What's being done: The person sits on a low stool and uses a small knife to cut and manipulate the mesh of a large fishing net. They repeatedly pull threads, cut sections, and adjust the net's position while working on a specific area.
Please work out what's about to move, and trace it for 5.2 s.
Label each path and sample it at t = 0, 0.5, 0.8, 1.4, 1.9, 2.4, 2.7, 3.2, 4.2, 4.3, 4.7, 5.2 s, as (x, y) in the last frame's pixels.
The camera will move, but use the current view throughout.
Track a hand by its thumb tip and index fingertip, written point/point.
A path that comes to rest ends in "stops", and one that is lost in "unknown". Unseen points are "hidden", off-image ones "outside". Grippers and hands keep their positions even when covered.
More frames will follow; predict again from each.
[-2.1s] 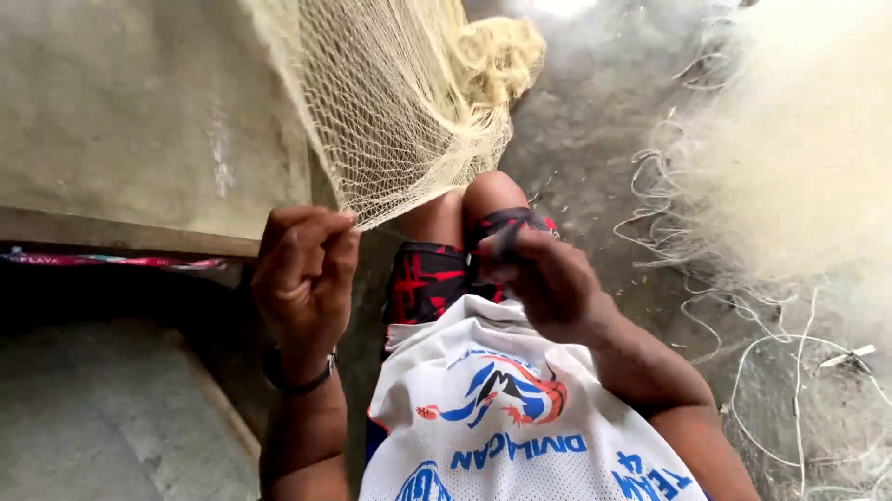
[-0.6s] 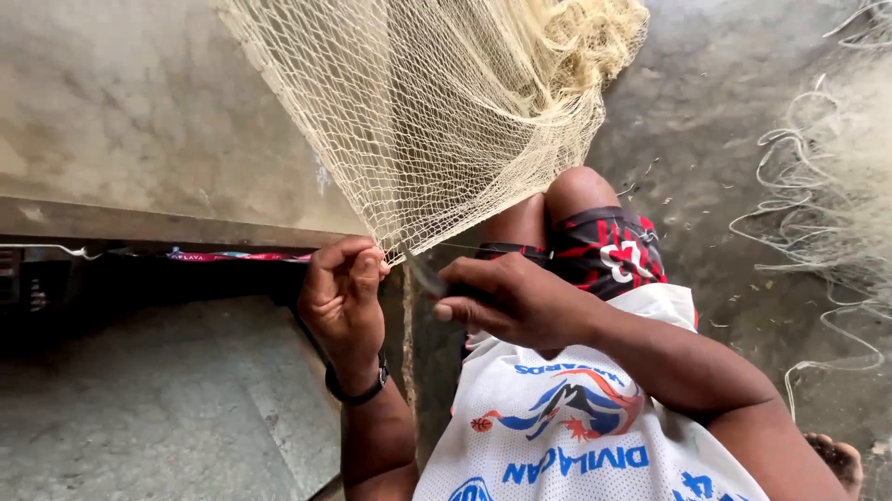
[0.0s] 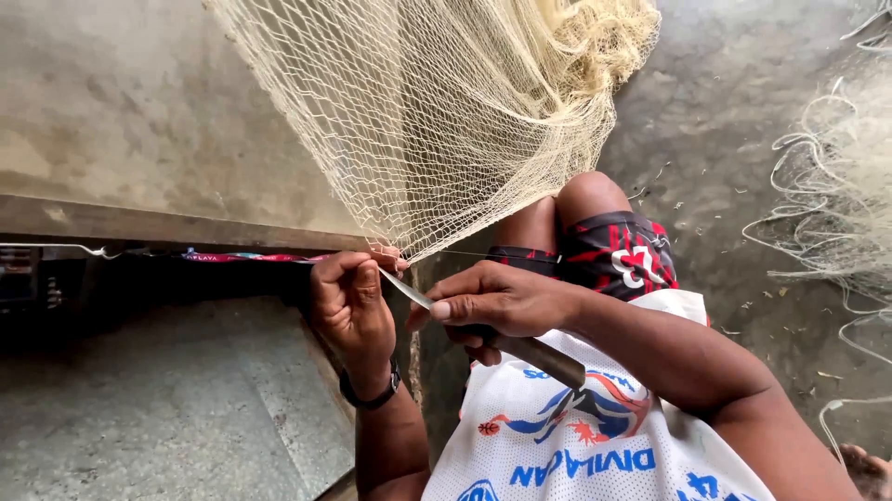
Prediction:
cream mesh fishing net: (453, 111) (440, 119) (443, 118) (443, 118) (448, 122) (456, 115) (479, 58) (473, 10) (464, 26) (455, 53) (416, 126) (409, 129)
small wooden-handled knife: (488, 331) (477, 322) (471, 316) (465, 327) (461, 331) (723, 284) (772, 262) (710, 293) (701, 234) (701, 234) hidden hidden
slim gray netting needle: hidden hidden hidden hidden hidden hidden hidden hidden hidden hidden (627, 296) (606, 353)
left hand: (364, 265)/(364, 260) (363, 259)/(365, 256) (372, 258)/(370, 255) (370, 274)/(372, 270) (362, 287)/(364, 282) (367, 251)/(368, 250) (364, 203)/(369, 202) (410, 142)/(402, 134) (406, 188)/(402, 186) (402, 201)/(398, 198) (371, 213)/(365, 205) (338, 224)/(335, 194)
right hand: (430, 310)/(458, 339) (428, 296)/(424, 325) (413, 284)/(417, 316) (403, 303)/(416, 333) (402, 308)/(398, 330) (711, 237)/(704, 177) (752, 251)/(758, 249) (700, 278)/(704, 279) (542, 279)/(539, 270) (564, 271)/(556, 267) (628, 293)/(613, 302) (598, 334)/(598, 338)

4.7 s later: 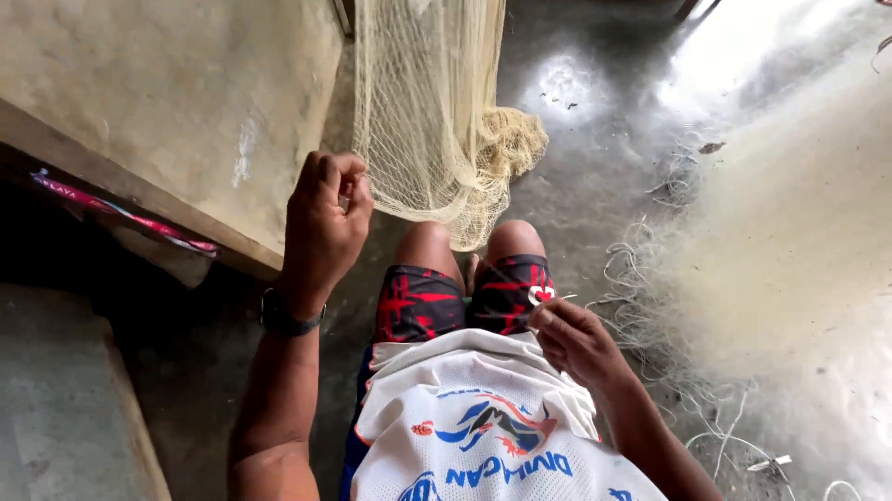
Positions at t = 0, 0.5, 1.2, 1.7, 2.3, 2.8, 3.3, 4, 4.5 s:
cream mesh fishing net: (435, 118) (430, 118) (438, 133) (413, 153) (416, 138) (426, 141) (419, 130) (416, 134) (410, 130)
slim gray netting needle: (541, 320) (513, 373) (521, 354) (634, 353) (459, 365) (217, 493) (200, 478) (185, 490) (198, 491)
left hand: (360, 184)/(362, 172) (327, 183)/(339, 151) (352, 185)/(354, 175) (303, 197)/(300, 190) (290, 203)/(291, 189) (330, 219)/(299, 202) (290, 225)/(294, 224) (277, 233)/(254, 256) (259, 258)/(237, 259)
right hand: (542, 318)/(529, 324) (506, 357)/(509, 358) (508, 372)/(512, 329) (655, 350)/(664, 332) (463, 377)/(437, 371) (276, 483)/(216, 457) (256, 457)/(202, 438) (224, 480)/(183, 456) (245, 479)/(196, 458)

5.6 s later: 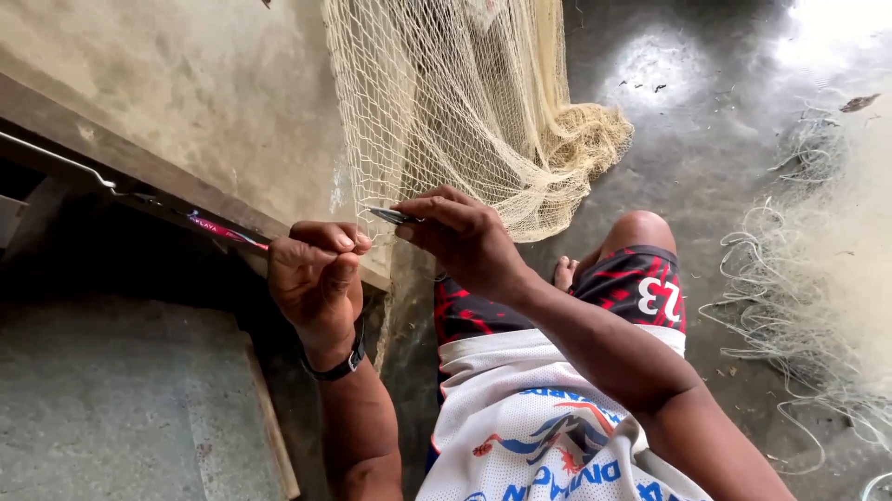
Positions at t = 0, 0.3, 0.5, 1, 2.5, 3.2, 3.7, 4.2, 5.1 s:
cream mesh fishing net: (467, 111) (466, 108) (465, 106) (466, 108) (452, 140) (464, 138) (467, 128) (470, 140) (458, 137)
slim gray netting needle: (399, 217) (392, 220) (394, 226) (397, 221) (539, 308) (439, 390) (333, 478) (291, 449) (416, 254)
left hand: (350, 254)/(329, 257) (360, 255)/(340, 259) (363, 257)/(343, 259) (368, 252)/(350, 256) (364, 236)/(358, 238) (390, 233)/(372, 228) (366, 230)/(368, 228) (358, 236)/(361, 221) (331, 226)/(330, 221)
right hand: (400, 231)/(396, 204) (398, 234)/(396, 207) (400, 237)/(396, 212) (400, 232)/(395, 208) (547, 308)/(520, 298) (546, 397)/(511, 377) (374, 478)/(326, 437) (333, 462)/(299, 409) (444, 263)/(414, 242)

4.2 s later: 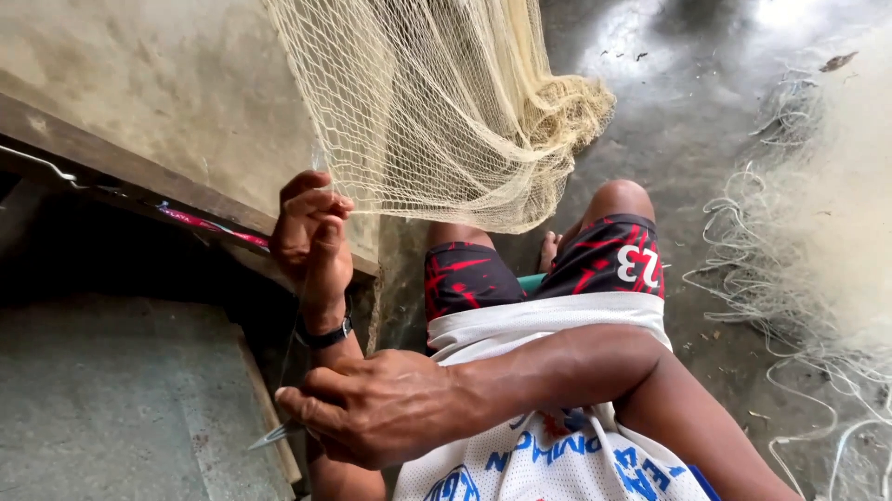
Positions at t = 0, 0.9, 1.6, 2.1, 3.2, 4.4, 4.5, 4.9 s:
cream mesh fishing net: (439, 114) (428, 112) (446, 81) (449, 96) (441, 117) (452, 115) (452, 115) (446, 100)
slim gray netting needle: (276, 434) (391, 234) (351, 224) (590, 201) (370, 437) (258, 488) (266, 480) (370, 199)
left hand: (331, 219)/(333, 204) (304, 211)/(302, 205) (336, 214)/(336, 208) (346, 210)/(348, 206) (332, 228)/(340, 218) (337, 251)/(339, 236) (335, 244)/(339, 239) (339, 234)/(340, 235)
right hand: (320, 445)/(282, 395) (420, 242)/(387, 222) (384, 228)/(363, 208) (565, 213)/(552, 216) (389, 420)/(368, 407) (287, 475)/(291, 450) (295, 477)/(293, 442) (409, 227)/(381, 204)

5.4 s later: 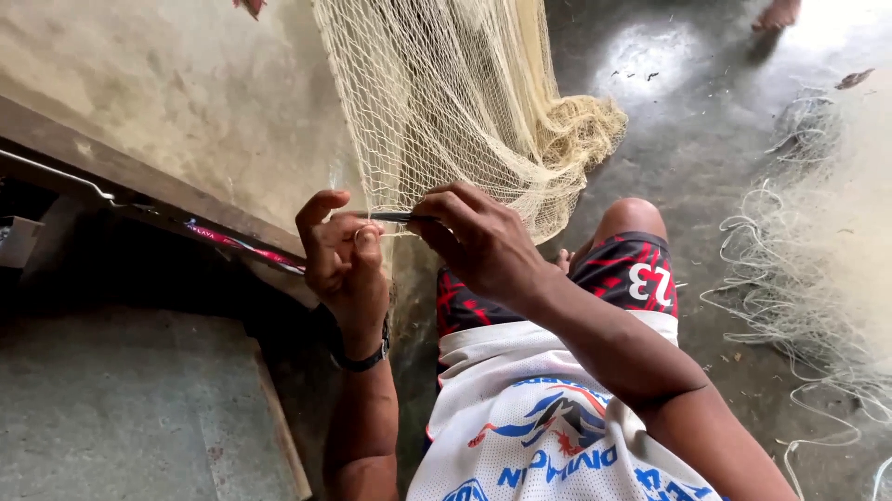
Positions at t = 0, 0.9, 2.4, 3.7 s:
cream mesh fishing net: (457, 109) (449, 106) (445, 103) (445, 90)
slim gray netting needle: (399, 217) (451, 215) (430, 309) (393, 210)
left hand: (369, 228)/(365, 227) (374, 213)/(377, 208) (361, 216)/(364, 225) (368, 234)/(364, 238)
right hand: (417, 224)/(413, 217) (467, 222)/(451, 195) (444, 289)/(430, 296) (411, 207)/(389, 198)

